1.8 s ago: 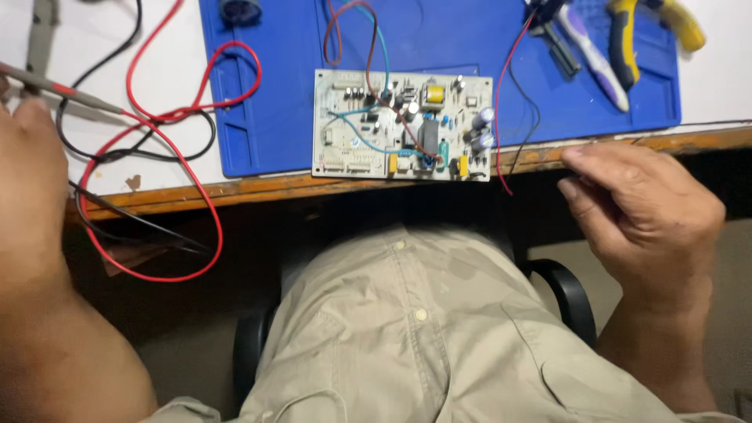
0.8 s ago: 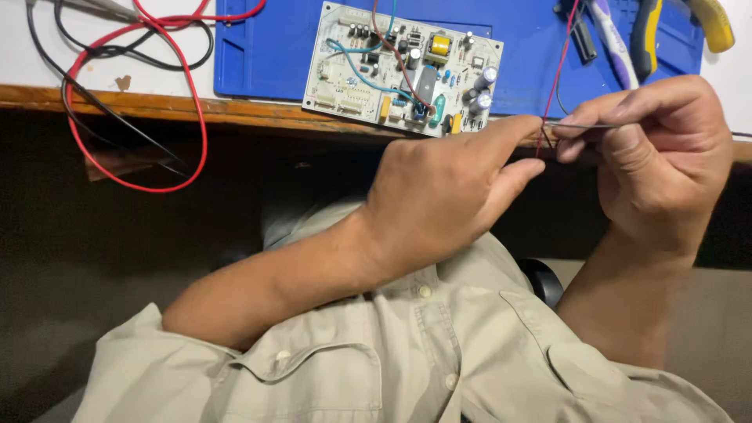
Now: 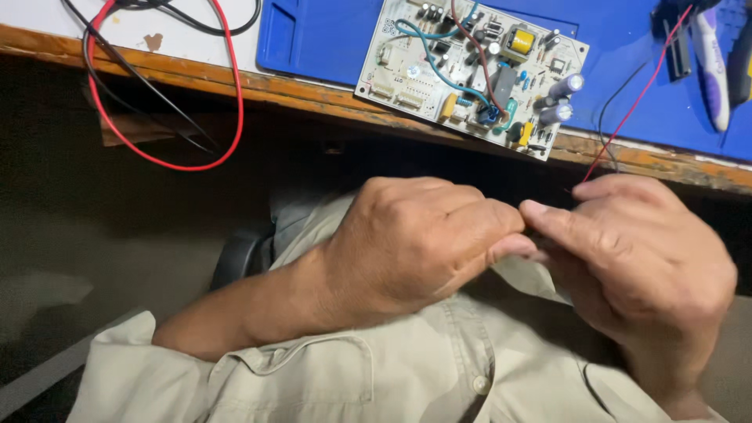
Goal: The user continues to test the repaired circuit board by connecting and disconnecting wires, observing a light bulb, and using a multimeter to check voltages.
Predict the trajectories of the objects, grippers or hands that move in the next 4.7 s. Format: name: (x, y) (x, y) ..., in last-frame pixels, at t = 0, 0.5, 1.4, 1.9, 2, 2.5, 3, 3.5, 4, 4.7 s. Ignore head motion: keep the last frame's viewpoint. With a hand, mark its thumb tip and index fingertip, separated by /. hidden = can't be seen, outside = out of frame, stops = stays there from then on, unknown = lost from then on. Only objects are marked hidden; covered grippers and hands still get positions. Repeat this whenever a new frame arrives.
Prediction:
circuit board: (472, 73) (472, 73) (472, 73) (453, 96) (456, 98) (470, 92) (483, 96) (457, 95) (474, 85) (464, 72)
thin black bulb wire: (604, 129) (586, 79) (538, 139) (554, 70) (556, 72) (563, 47) (625, 49) outside stops
left hand: (532, 244)/(492, 235) (489, 222)/(480, 209) (405, 142)/(395, 133) (355, 131)/(340, 117) (354, 131)/(341, 115) (373, 117)/(359, 102) (387, 119)/(372, 101) (366, 138)/(343, 95) (383, 111)/(363, 88) (348, 106)/(317, 93)
right hand: (530, 246)/(532, 217) (510, 222)/(519, 200) (571, 165)/(583, 151) (531, 158)/(533, 145) (531, 160)/(532, 146) (511, 147)/(520, 153) (519, 139)/(522, 160) (652, 184)/(648, 146) (642, 185)/(642, 159) (519, 253)/(528, 238)

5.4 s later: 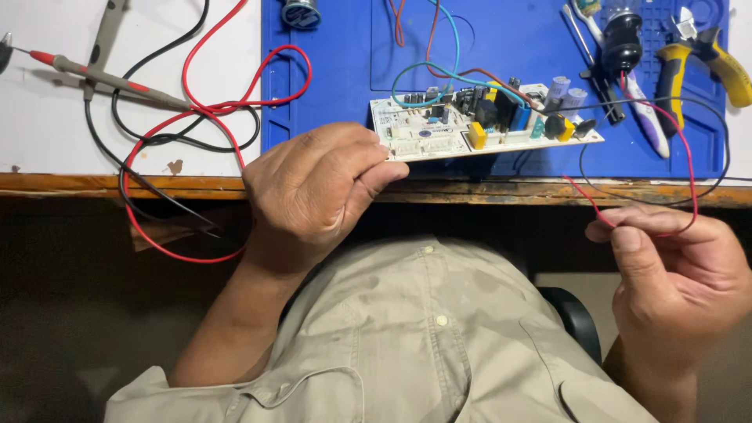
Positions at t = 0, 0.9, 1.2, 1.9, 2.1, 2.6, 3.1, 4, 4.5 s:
circuit board: (482, 120) (487, 47) (479, 41) stops
thin red bulb wire: (691, 200) (623, 192) (600, 141) (585, 117) (585, 116) (583, 115) (582, 117) (594, 118) (609, 117)
left hand: (405, 161)/(382, 150) (373, 43)/(369, 54) (358, 31)/(365, 26) (355, 37)/(361, 15) (356, 37)/(362, 15) (356, 40)/(362, 16) (355, 38)/(360, 12) (355, 41)/(359, 15) (358, 50)/(364, 28)
right hand: (623, 224)/(642, 224) (536, 199)/(534, 183) (543, 136)/(531, 125) (532, 104)/(525, 99) (534, 104)/(528, 98) (532, 104)/(526, 97) (531, 104)/(523, 102) (550, 101)/(542, 96) (561, 104)/(551, 97)

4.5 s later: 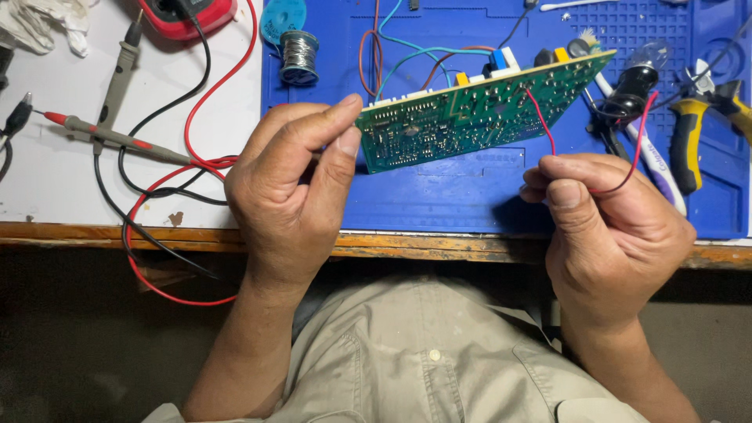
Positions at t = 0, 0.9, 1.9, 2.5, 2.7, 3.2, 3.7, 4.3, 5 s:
thin red bulb wire: (613, 189) (610, 196) (607, 191) (604, 189) (606, 195) (593, 190) (592, 190) (608, 199) (540, 193)
left hand: (348, 130)/(353, 110) (351, 143)/(355, 119) (349, 139)/(354, 115) (350, 142)/(354, 116) (348, 141)/(354, 115) (349, 139)/(354, 115) (349, 140)/(354, 116) (351, 142)/(356, 118) (355, 156)/(361, 129)
right hand: (560, 178)/(552, 164) (562, 181)/(555, 171) (559, 178)/(552, 169) (554, 173)/(547, 167) (557, 180)/(548, 172) (548, 177)/(541, 171) (547, 177)/(539, 173) (557, 180)/(563, 166) (481, 212)/(496, 214)

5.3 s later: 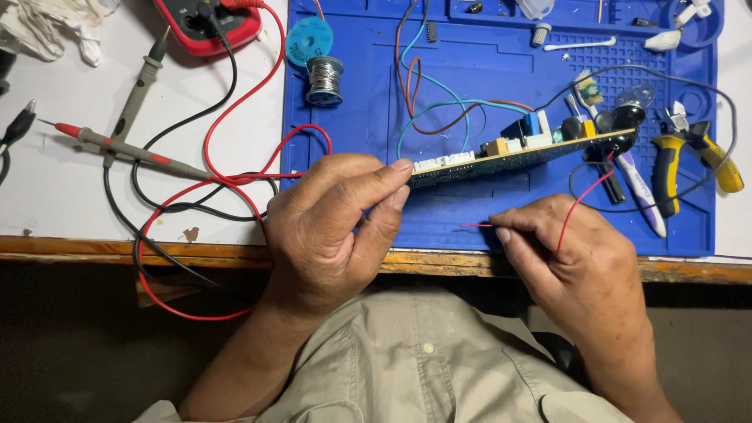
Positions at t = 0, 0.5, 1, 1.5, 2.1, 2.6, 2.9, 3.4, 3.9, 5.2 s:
circuit board: (511, 159) (521, 160) (518, 158) (521, 161) (524, 165) (526, 169) (523, 165) (511, 169) stops
thin red bulb wire: (564, 223) (616, 253) (602, 249) (614, 256) (617, 258) (708, 239) (703, 238) (697, 237) (688, 241) (684, 243)
thin black bulb wire: (699, 85) (699, 85) (699, 85) (699, 85) (699, 85) (699, 85) (699, 85) (721, 149) outside (700, 170)
left hand: (398, 190)/(404, 167) (398, 188)/(403, 168) (394, 185)/(400, 168) (395, 186)/(400, 170) (396, 191)/(403, 176) (400, 200)/(409, 188) (467, 154)/(475, 136) (505, 114)/(507, 120) (589, 58)/(593, 43) (547, 97)/(569, 87)
right hand: (503, 232)/(498, 223) (565, 201)/(583, 213) (558, 192)/(575, 205) (571, 194)/(589, 207) (573, 198)/(591, 211) (642, 212)/(654, 207) (633, 210)/(645, 203) (627, 211)/(636, 206) (626, 211)/(629, 209) (618, 211)/(633, 206)

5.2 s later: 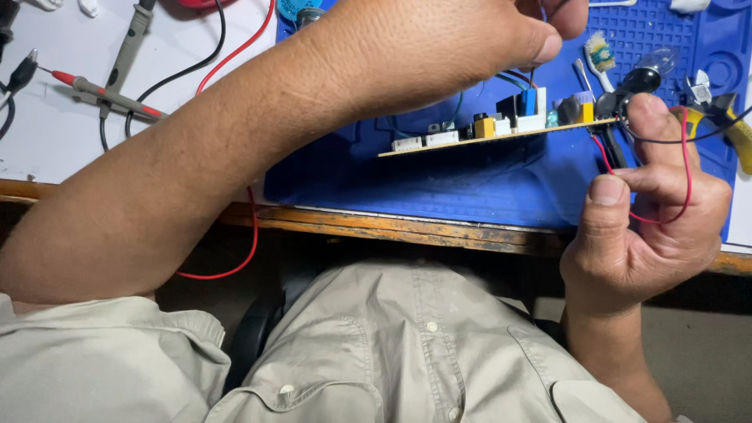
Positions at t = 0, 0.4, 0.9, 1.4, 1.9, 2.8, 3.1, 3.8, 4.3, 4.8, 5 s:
circuit board: (496, 132) (498, 134) (500, 136) (501, 132) (497, 121) (494, 124) (489, 122) (488, 119) (487, 117) (482, 117) (481, 117)
thin red bulb wire: (679, 214) (680, 217) (677, 214) (676, 208) (661, 188) (630, 186) (613, 184) (610, 173) (592, 175) (587, 173) (585, 171)
thin black bulb wire: (707, 135) (708, 144) (712, 136) (717, 130) (646, 90) (646, 90) (646, 90) (646, 90) (646, 90) hidden hidden
left hand: (542, 50)/(568, 39) (550, 59)/(584, 42) (538, 71)/(568, 49) (549, 58)/(512, 51) (370, 143)/(385, 124) (359, 152)/(375, 125) (356, 141)/(371, 113) (357, 141)/(369, 107) (357, 135)/(368, 101) stops
right hand: (608, 177)/(629, 174) (609, 177)/(627, 172) (608, 177)/(626, 171) (607, 175)/(623, 172) (593, 157)/(606, 158) (572, 149)/(578, 150) (563, 148)/(563, 152) (556, 139)/(559, 141) (539, 145)/(541, 144) (537, 138)/(543, 133) (535, 137)/(541, 133)

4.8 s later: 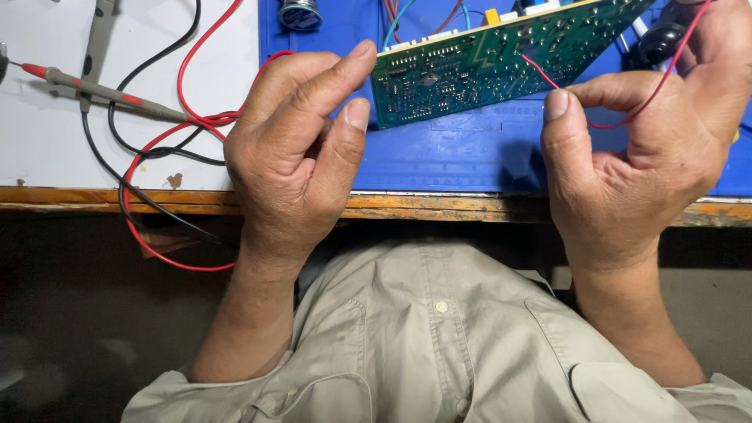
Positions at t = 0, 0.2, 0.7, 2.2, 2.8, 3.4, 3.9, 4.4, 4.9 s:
circuit board: (499, 63) (498, 63) (495, 62) (496, 51) stops
thin red bulb wire: (623, 122) (621, 120) (615, 116) (608, 100) (605, 102) (606, 109) (604, 108) (605, 104) (619, 110)
left hand: (354, 101)/(362, 54) (355, 100)/(360, 51) (355, 99)/(361, 48) (349, 86)/(359, 29) (350, 85)/(359, 28) (350, 86)/(356, 24) (349, 85)/(357, 25) stops
right hand: (562, 86)/(568, 82) (560, 85)/(566, 82) (556, 82)/(564, 81) (546, 73)/(552, 87) (548, 75)/(554, 90) (553, 83)/(567, 111) (557, 83)/(567, 107) (553, 81)/(563, 104) (555, 86)/(569, 106)

